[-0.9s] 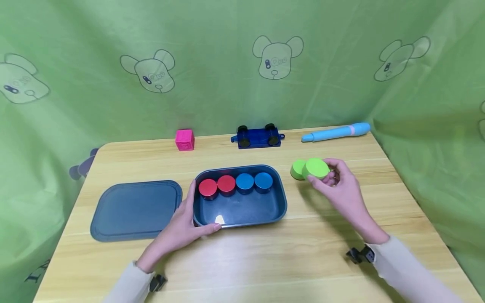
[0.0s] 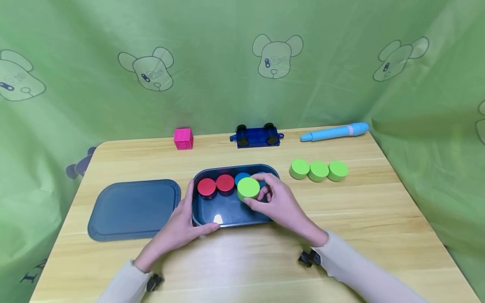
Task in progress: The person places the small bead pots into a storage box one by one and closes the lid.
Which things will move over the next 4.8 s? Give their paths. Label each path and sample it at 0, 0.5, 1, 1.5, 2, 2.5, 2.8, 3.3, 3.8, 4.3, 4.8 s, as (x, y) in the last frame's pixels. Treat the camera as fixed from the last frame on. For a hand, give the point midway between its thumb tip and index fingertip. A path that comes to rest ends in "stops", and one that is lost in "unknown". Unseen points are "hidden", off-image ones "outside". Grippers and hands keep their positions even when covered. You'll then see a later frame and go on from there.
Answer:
green bead pot: (249, 189) (224, 200) (214, 207) (206, 207) stops
right hand: (259, 190) (236, 199) (227, 207) (226, 205) (228, 205) (238, 196) (246, 191) (261, 185) (296, 175) (324, 169) (347, 161)

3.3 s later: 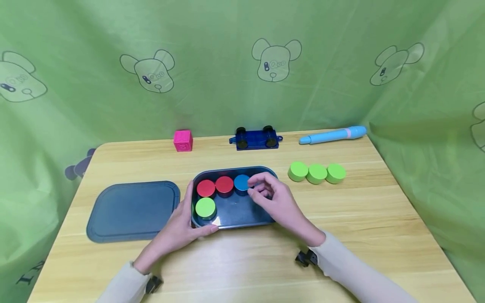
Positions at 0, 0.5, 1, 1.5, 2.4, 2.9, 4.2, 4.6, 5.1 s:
green bead pot: (336, 173) (336, 173) (336, 173) (336, 173) (336, 173) (341, 172) (313, 176) (293, 180) (264, 190)
right hand: (260, 186) (295, 176) (322, 171) (345, 163) (344, 171) (350, 171) (322, 177) (302, 180) (274, 190)

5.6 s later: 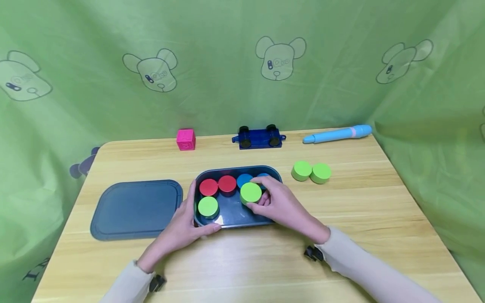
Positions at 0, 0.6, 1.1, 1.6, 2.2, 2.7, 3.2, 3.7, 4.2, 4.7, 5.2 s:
green bead pot: (251, 194) (233, 206) (232, 205) stops
right hand: (260, 194) (244, 204) (243, 204) (245, 202) (245, 201) (253, 199) (273, 193) (302, 186) (327, 183) (337, 174) (333, 172)

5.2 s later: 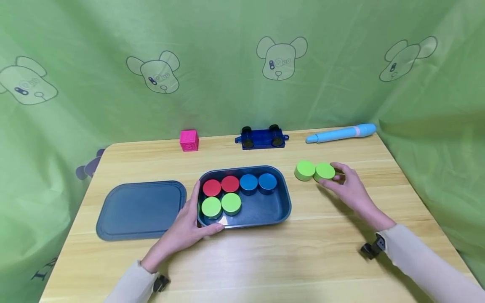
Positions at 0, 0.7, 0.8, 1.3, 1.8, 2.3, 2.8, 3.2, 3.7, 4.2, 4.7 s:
green bead pot: (325, 173) (326, 173) (329, 173) (330, 170) (315, 173) (292, 184) (272, 189) (258, 196) (254, 201) stops
right hand: (336, 171) (336, 172) (339, 171) (340, 169) (325, 173) (303, 183) (282, 190) (270, 196) (265, 201) stops

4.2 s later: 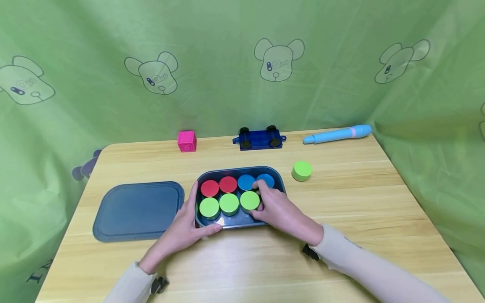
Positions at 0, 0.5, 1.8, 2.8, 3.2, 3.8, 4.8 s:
right hand: (263, 199) (261, 197) (289, 185) (311, 167) (314, 167) (313, 169) (312, 175)

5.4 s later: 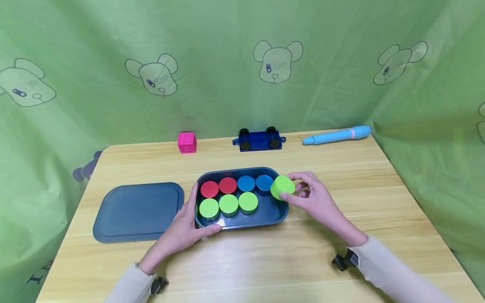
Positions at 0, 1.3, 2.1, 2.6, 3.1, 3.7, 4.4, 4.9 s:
green bead pot: (283, 187) (269, 201) stops
left hand: (221, 201) (220, 201) (219, 203) (190, 202) (139, 206) (110, 214) (112, 214) (108, 211)
right hand: (295, 185) (281, 200) (283, 191) stops

